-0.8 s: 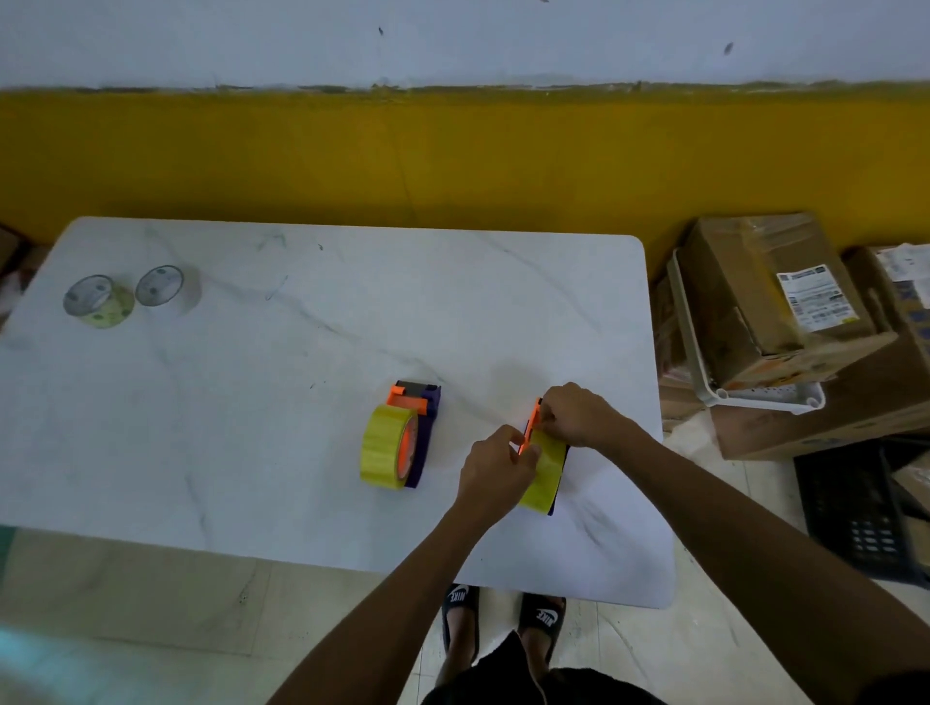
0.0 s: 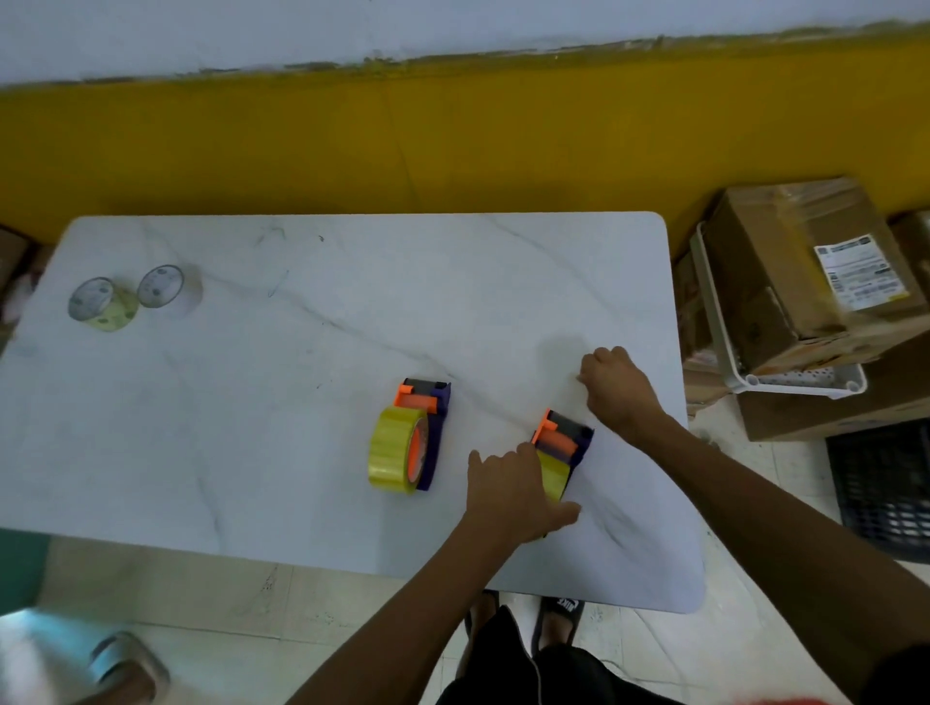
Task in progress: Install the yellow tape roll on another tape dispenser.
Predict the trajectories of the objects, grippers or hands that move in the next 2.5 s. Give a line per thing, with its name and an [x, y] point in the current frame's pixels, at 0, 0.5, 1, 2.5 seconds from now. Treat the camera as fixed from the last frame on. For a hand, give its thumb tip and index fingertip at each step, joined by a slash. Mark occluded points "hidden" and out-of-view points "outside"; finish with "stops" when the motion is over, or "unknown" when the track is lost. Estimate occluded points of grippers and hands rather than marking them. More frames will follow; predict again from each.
orange and blue tape dispenser with yellow tape roll: [557, 456] [539, 466] [529, 473] [525, 427]
left hand: [576, 500]/[522, 462] [523, 516]/[499, 483] [523, 520]/[493, 491] [553, 413]/[505, 428]
right hand: [602, 379]/[594, 376] [598, 375]/[603, 378] [533, 463]/[533, 465] [588, 412]/[573, 440]

